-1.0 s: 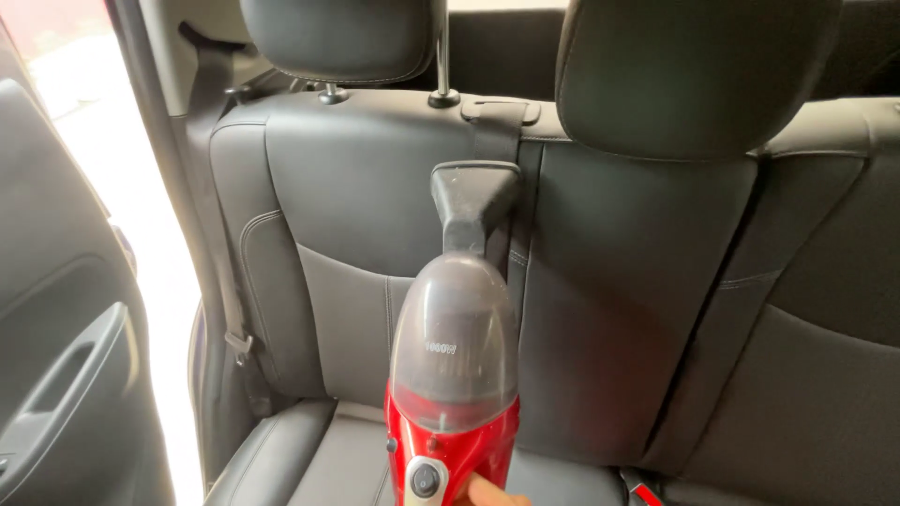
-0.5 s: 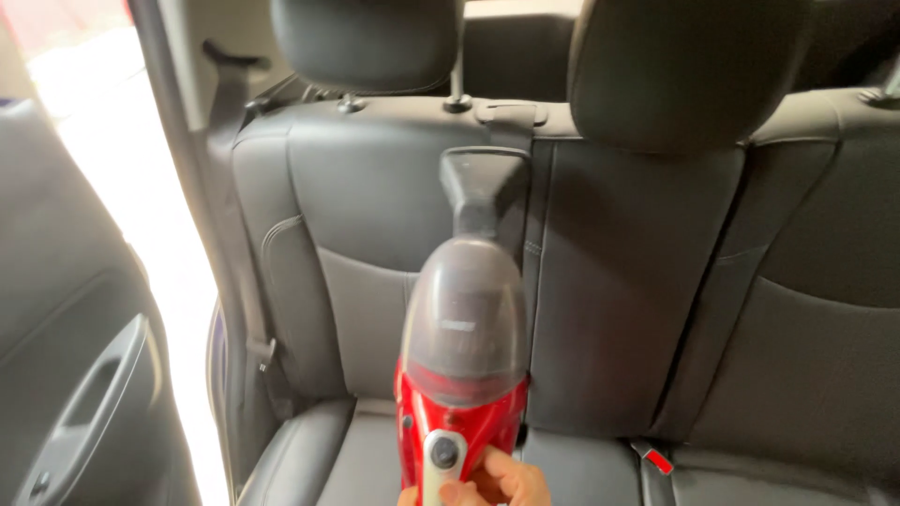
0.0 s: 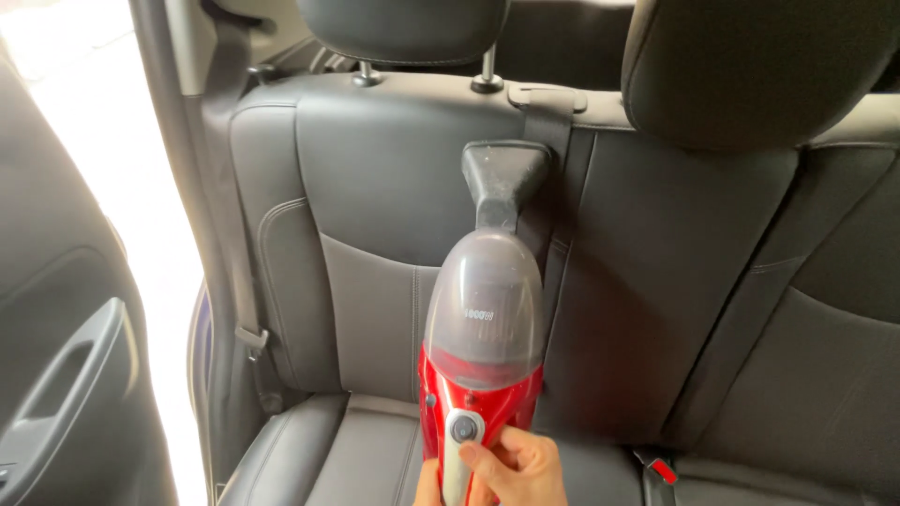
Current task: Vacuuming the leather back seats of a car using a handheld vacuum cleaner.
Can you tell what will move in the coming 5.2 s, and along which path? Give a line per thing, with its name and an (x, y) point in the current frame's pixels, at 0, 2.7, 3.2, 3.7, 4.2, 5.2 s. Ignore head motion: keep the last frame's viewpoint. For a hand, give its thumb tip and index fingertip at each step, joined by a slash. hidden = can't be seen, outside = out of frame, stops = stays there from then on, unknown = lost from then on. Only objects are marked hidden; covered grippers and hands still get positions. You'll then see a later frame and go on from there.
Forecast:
red handheld vacuum cleaner: (484, 337) (440, 423) (382, 331) (366, 387) (265, 315) (251, 339)
left hand: (480, 445)/(461, 444) outside (388, 436)/(368, 460) (373, 478)/(371, 461) (264, 412)/(246, 442) (257, 425)/(249, 450)
right hand: (469, 450)/(470, 451) outside (377, 419)/(398, 456) (354, 490)/outside (241, 399)/(268, 429) (235, 422)/(261, 446)

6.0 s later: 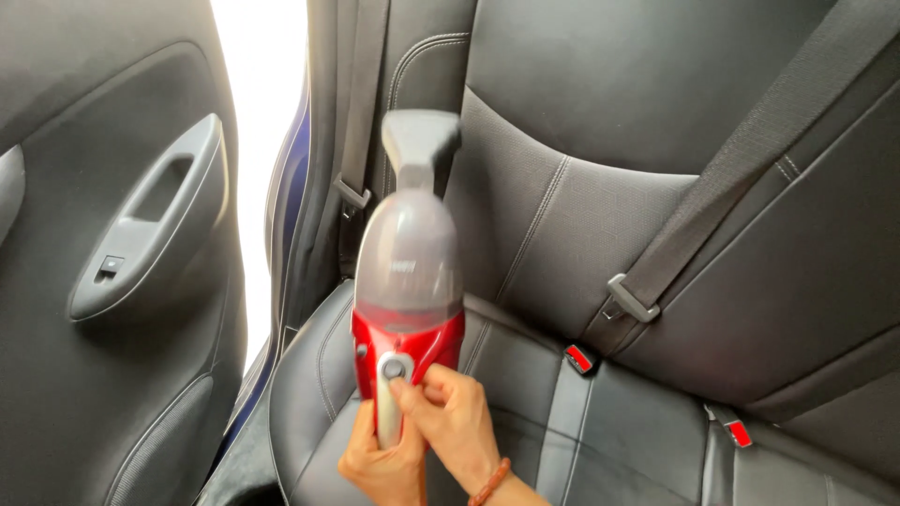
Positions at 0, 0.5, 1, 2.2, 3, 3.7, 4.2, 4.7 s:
red handheld vacuum cleaner: (408, 295) (475, 283) (504, 363) (585, 367) (807, 288) (792, 275) (769, 271) (785, 279)
left hand: (411, 395)/(397, 412) (418, 287)/(408, 284) (517, 315)/(467, 288) (654, 309)/(594, 252) outside/(841, 119) (880, 185)/(822, 112) (867, 190)/(816, 113) (882, 197)/(820, 118)
right hand: (399, 387)/(419, 410) (465, 369)/(466, 377) (499, 464)/(512, 440) (542, 492)/(552, 477) (748, 395)/(724, 379) (730, 371)/(708, 366) (707, 365)/(690, 338) (731, 373)/(711, 362)

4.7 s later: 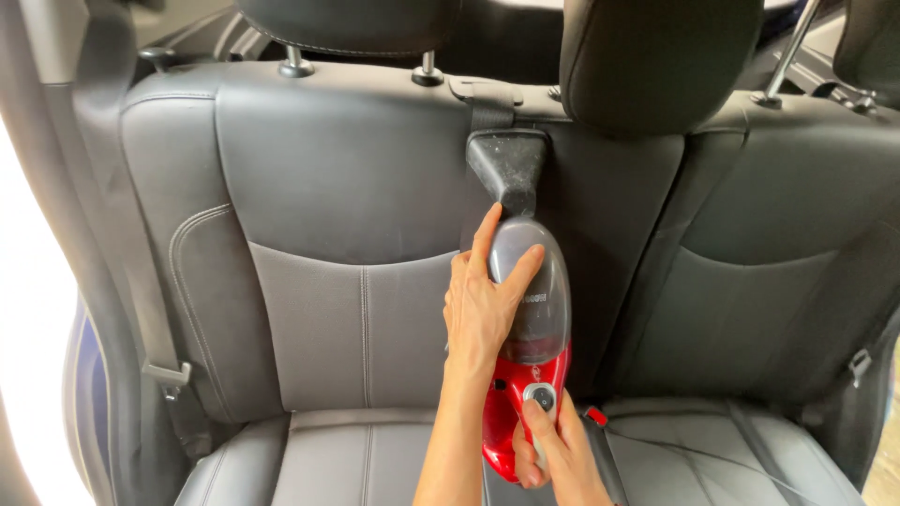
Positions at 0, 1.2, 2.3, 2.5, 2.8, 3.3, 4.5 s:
red handheld vacuum cleaner: (525, 318) (530, 311) (529, 500) outside outside (570, 494) (640, 456)
left hand: (538, 252)/(493, 206) (544, 249)/(497, 205) (523, 437)/(481, 403) (527, 460)/(486, 426) (528, 462)/(486, 430) (587, 439)/(538, 391) (693, 421)/(630, 345)
right hand: (528, 400)/(519, 393) (534, 396)/(523, 391) outside outside outside outside outside

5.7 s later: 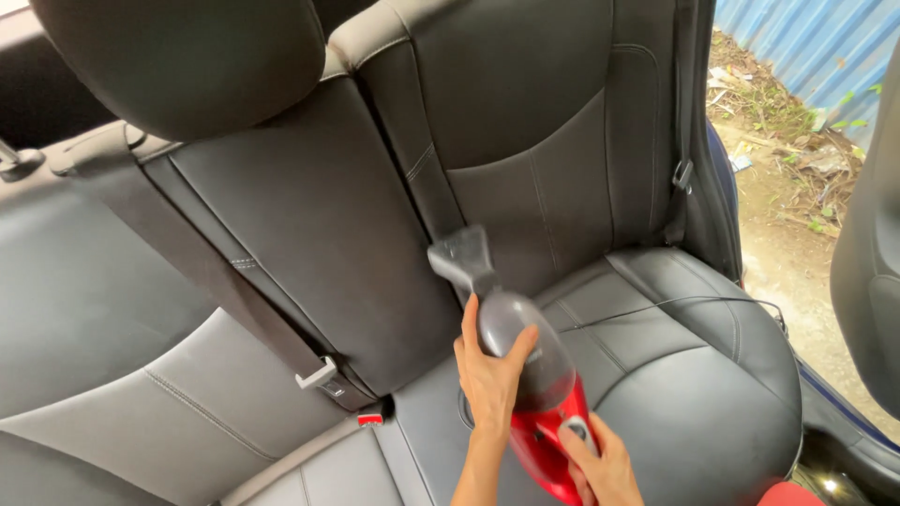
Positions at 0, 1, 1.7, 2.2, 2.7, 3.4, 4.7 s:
red handheld vacuum cleaner: (532, 372) (570, 370) (500, 255) (448, 150) (453, 248) (227, 308) (35, 380)
left hand: (534, 333)/(472, 297) (570, 332)/(515, 307) (389, 236)/(349, 152) (390, 190)/(346, 144) (417, 206)/(367, 163) (155, 271)/(118, 232) outside
right hand: (563, 428)/(561, 429) (592, 424)/(602, 436) (535, 323)/(542, 336) (486, 175)/(504, 203) (498, 307)/(511, 323) (281, 367)/(286, 371) (57, 450)/(79, 438)

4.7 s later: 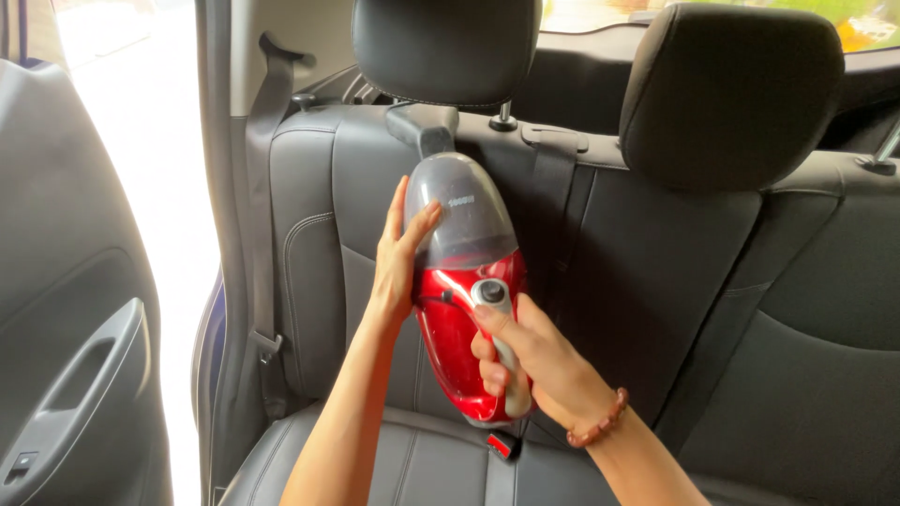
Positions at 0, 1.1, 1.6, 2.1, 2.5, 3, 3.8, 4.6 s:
red handheld vacuum cleaner: (464, 253) (474, 281) (634, 377) (853, 416) (871, 310) outside outside outside
left hand: (430, 211)/(405, 179) (434, 243)/(400, 209) (618, 330)/(561, 284) (869, 351)/(777, 279) (861, 227)/(789, 198) outside outside outside
right hand: (482, 307)/(473, 307) (502, 348)/(508, 362) outside/(668, 474) outside outside outside outside outside

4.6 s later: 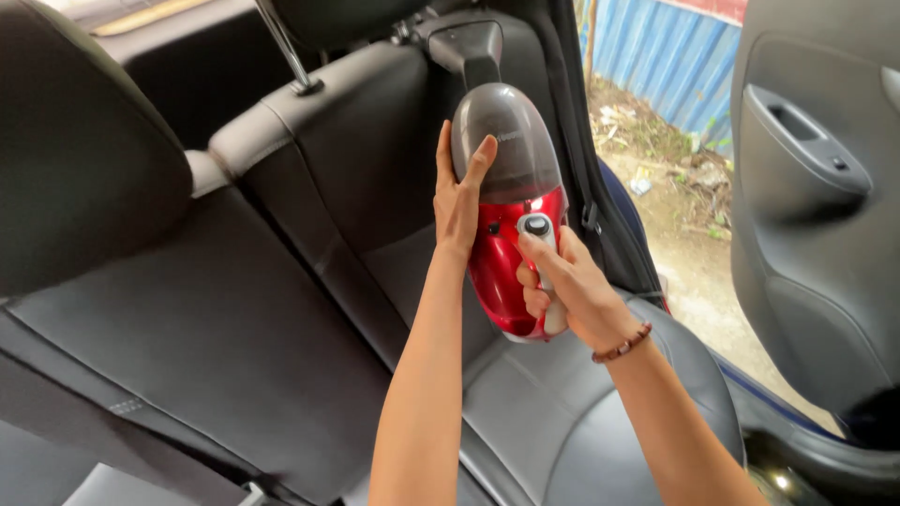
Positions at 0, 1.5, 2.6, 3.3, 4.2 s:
red handheld vacuum cleaner: (512, 186) (530, 251) (552, 326) (547, 327) (491, 405)
left hand: (489, 143)/(443, 121) (546, 258)/(473, 213) (528, 385)/(485, 345) (498, 464)/(477, 417) outside/(380, 498)
right hand: (524, 237)/(527, 247) (552, 307)/(561, 316) (571, 377)/(582, 376) (560, 380)/(570, 379) (482, 402)/(486, 417)

